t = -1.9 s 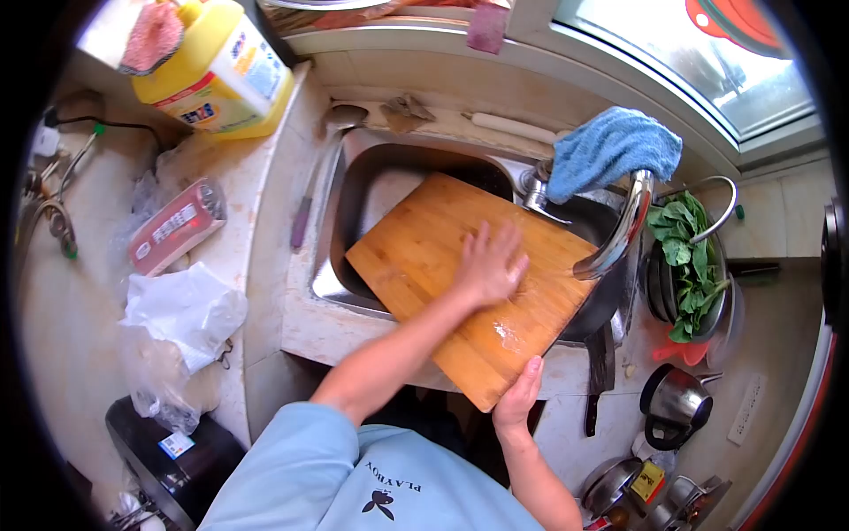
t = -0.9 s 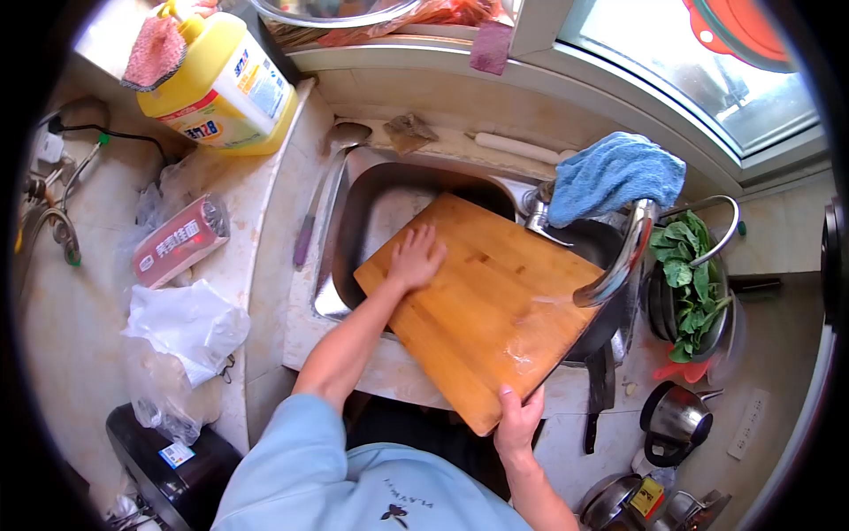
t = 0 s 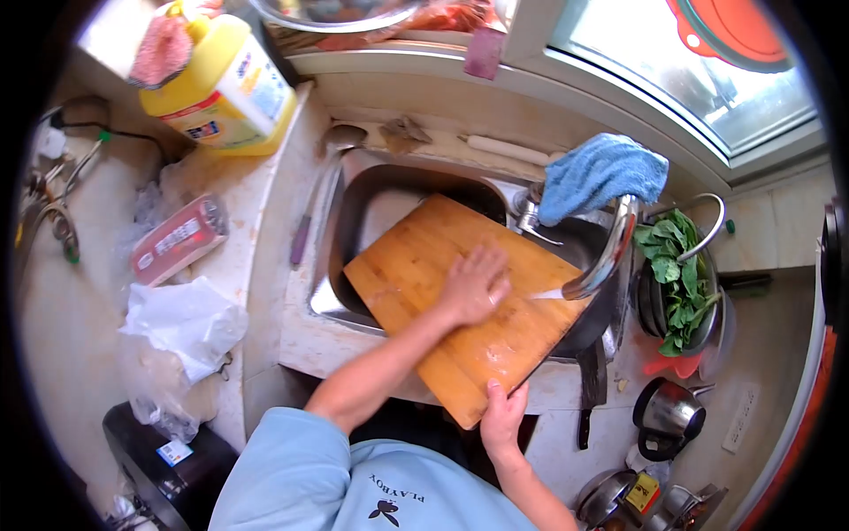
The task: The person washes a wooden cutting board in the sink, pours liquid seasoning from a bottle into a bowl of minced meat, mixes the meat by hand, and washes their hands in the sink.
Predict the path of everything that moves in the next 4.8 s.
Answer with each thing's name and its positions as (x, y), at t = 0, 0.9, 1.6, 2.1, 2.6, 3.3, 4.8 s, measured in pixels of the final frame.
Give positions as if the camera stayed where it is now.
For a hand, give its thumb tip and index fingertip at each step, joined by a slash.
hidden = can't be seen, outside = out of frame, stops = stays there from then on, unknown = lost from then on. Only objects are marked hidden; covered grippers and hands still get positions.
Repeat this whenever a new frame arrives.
wooden cutting board: (464, 303) (471, 299) (471, 303) (471, 303) (504, 330) (497, 327) (484, 347)
left hand: (507, 284)/(502, 254) (406, 247)/(395, 232) (403, 248)/(401, 229) (442, 257)/(429, 235) (493, 224)/(472, 203) (415, 257)/(403, 239) (484, 238)/(474, 221)
right hand: (494, 380)/(506, 361) (512, 372)/(518, 354) (510, 372)/(517, 354) (504, 377)/(504, 360) (528, 425)/(534, 404) (522, 416)/(533, 392) (517, 448)/(530, 417)

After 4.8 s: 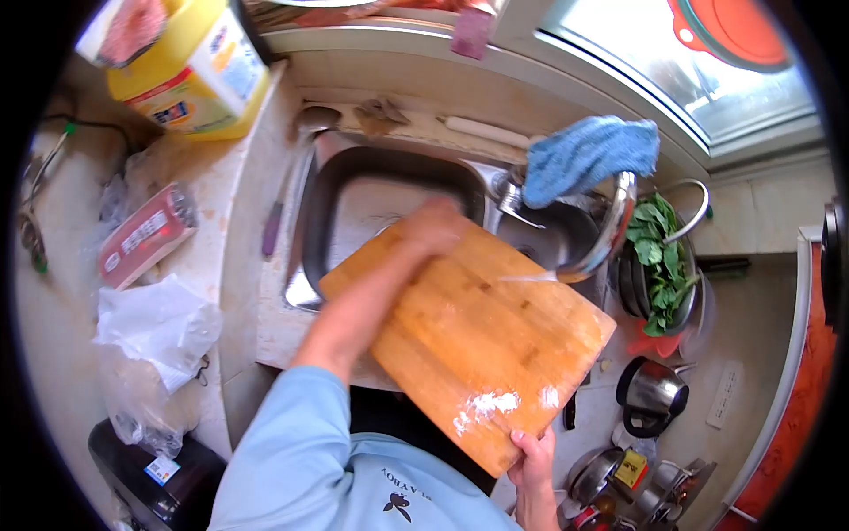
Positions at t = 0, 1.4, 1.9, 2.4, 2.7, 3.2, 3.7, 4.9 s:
wooden cutting board: (472, 332) (494, 315) (489, 325) (482, 326) (486, 329) (488, 327) (466, 309) (487, 322)
blue towel: (590, 157) (590, 157) (483, 162) (687, 171) (584, 191) (595, 168) stops
left hand: (464, 220)/(452, 203) (433, 228)/(417, 206) (468, 139)/(466, 134) (759, 151)/(727, 113) (662, 192)/(635, 191) (463, 190)/(459, 177) (523, 272)/(517, 231) (427, 280)/(425, 249)
right hand: (514, 433)/(523, 401) (521, 413)/(532, 383) (505, 417)/(515, 388) (500, 408)/(509, 382) (502, 409)/(510, 382) (501, 403)/(508, 377) (487, 397)/(493, 374) (531, 419)/(541, 392)

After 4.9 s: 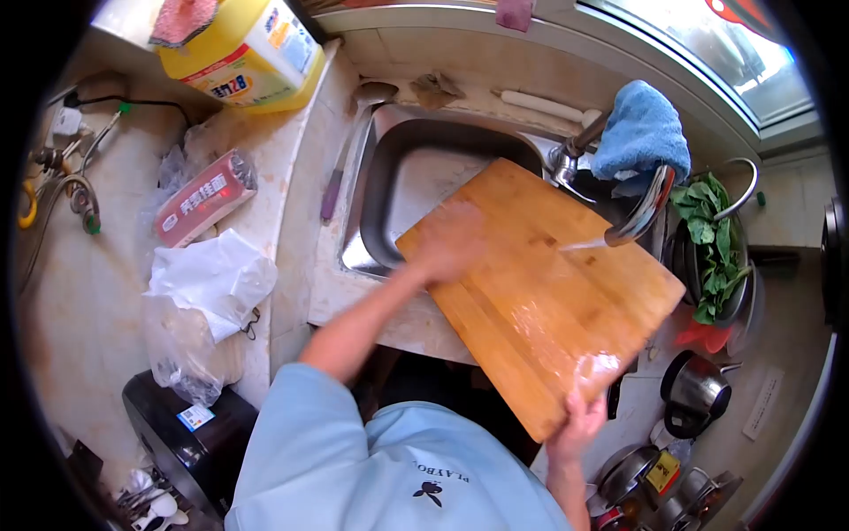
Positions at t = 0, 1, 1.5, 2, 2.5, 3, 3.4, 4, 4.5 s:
wooden cutting board: (537, 289) (548, 306) (543, 315) (528, 280) (511, 257) (506, 256) (503, 254) (504, 254) (497, 250)
left hand: (482, 248)/(481, 218) (409, 231)/(412, 206) (435, 176)/(438, 177) (601, 219)/(593, 236) (607, 279)/(616, 265) (545, 201)/(530, 170) (499, 293)/(504, 260) (486, 191)/(472, 170) (593, 278)/(601, 243)
right hand: (571, 394)/(586, 369) (660, 398)/(645, 378) (618, 408)/(617, 385) (571, 373)/(576, 357) (558, 343)/(558, 330) (553, 339)/(553, 328) (553, 342)/(552, 331) (551, 332)/(552, 320) (534, 349)/(537, 314)

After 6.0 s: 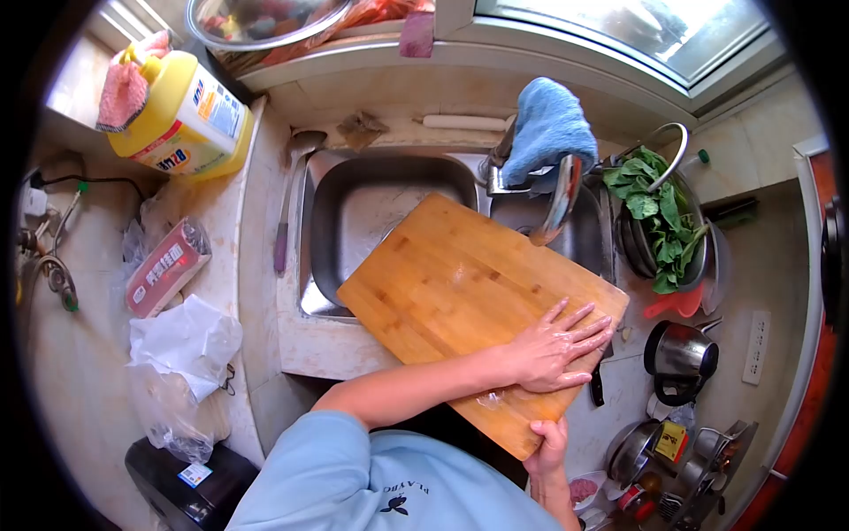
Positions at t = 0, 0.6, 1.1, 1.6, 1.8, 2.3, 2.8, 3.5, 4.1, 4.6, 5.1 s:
wooden cutting board: (480, 316) (485, 325) (494, 326) (486, 357) (488, 351) (469, 365) (470, 355) (462, 340) (493, 353) (536, 376) (534, 374)
cleaver with dark handle: (598, 378) (598, 378) (598, 378) (598, 378) (598, 378) (598, 378) (598, 378) (613, 353) (592, 415) (600, 420) (632, 429)
left hand: (578, 372)/(606, 331) (549, 413)/(566, 368) (526, 293)/(526, 253) (412, 221)/(413, 217) (526, 398)/(548, 355) (416, 259)/(406, 270) (458, 260)/(441, 259) (405, 290)/(395, 288) (455, 298)/(439, 292) (540, 447)/(566, 432) (587, 425)/(603, 410)
right hand: (537, 425)/(535, 393) (562, 431)/(556, 403) (563, 434)/(561, 403) (561, 462)/(558, 433) (568, 456)/(563, 430) (531, 463)/(534, 445) (509, 449)/(500, 460) (597, 387)/(602, 377) (558, 443)/(566, 444) (562, 444)/(569, 449) (591, 462)/(598, 464)

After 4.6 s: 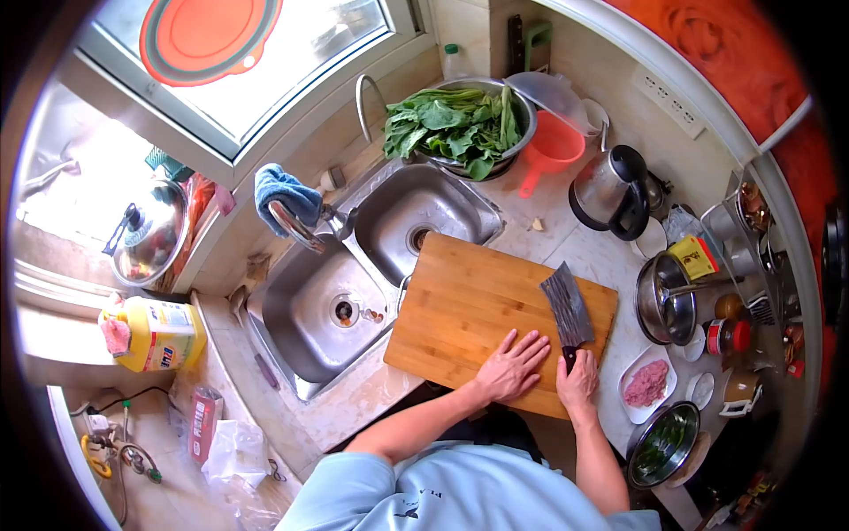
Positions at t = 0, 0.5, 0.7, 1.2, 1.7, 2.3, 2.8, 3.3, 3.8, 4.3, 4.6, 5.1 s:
wooden cutting board: (497, 323) (492, 323) (516, 322) stops
cleaver with dark handle: (568, 311) (589, 294) (564, 301) (301, 327) (510, 328) (561, 315) stops
white square dish of minced meat: (647, 384) (647, 384) (647, 384) (647, 384) (647, 384) (647, 384) (647, 384) (648, 386) (617, 396) (640, 444) (654, 489) (668, 517)
steel bowl of green peppers: (663, 445) (663, 445) (663, 445) (663, 445) (663, 445) (663, 445) (663, 445) (664, 445) (660, 434) (660, 409) stops
left hand: (532, 376)/(544, 347) (558, 325)/(563, 301) (419, 267)/(415, 257) (74, 398)/(85, 396) (330, 304)/(327, 302) (419, 276)/(406, 261) (578, 385)/(577, 374) (621, 373)/(621, 371) (567, 394)/(578, 383) (595, 448)/(607, 420) (615, 495)/(627, 472) (636, 526)/(645, 509)
right hand: (562, 358)/(575, 357) (581, 354)/(594, 350) (562, 370)/(577, 362) (328, 350)/(346, 369) (520, 377)/(534, 378) (559, 364)/(574, 362) (609, 483)/(596, 479) (645, 486)/(645, 479) (640, 472)/(644, 471) (645, 451)/(644, 450) (672, 482)/(670, 481) (678, 470)/(679, 469)

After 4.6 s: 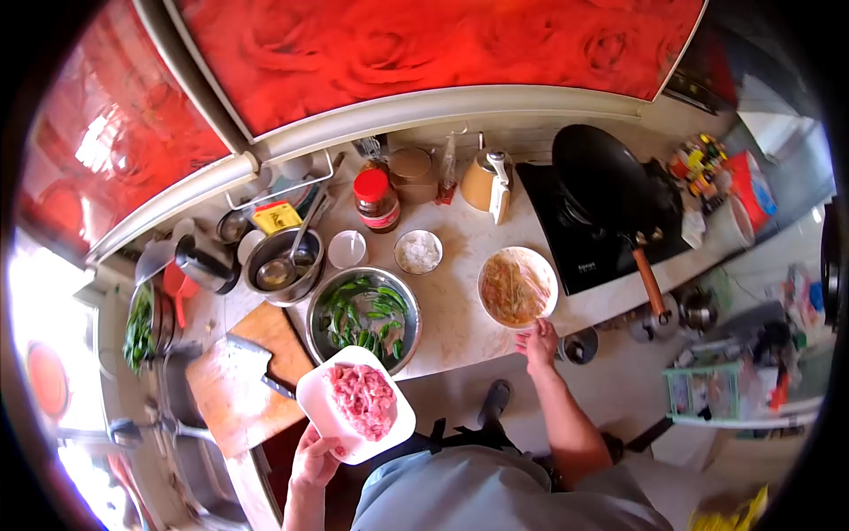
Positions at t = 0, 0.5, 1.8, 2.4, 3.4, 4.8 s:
white square dish of minced meat: (356, 404) (486, 387) (680, 319) (691, 267) (692, 236) (692, 236)
plastic-wrapped bowl of food: (517, 287) (511, 276) (486, 255) stops
clear bottle with yellow cap and red label: (682, 163) (682, 163) (682, 163) (682, 163) (682, 159) (734, 256)
white tissue pack: (692, 227) (692, 227) (692, 227) (697, 224) (715, 207) (715, 207)
left hand: (337, 438)/(335, 410) (454, 432)/(448, 407) (656, 346)/(651, 336) (673, 289)/(667, 283) (679, 258)/(673, 259) (737, 238)/(730, 241)
right hand: (531, 321)/(531, 321) (532, 302)/(534, 298) (689, 287)/(687, 286) (689, 242)/(691, 238) (697, 171)/(695, 173) (745, 258)/(744, 255)

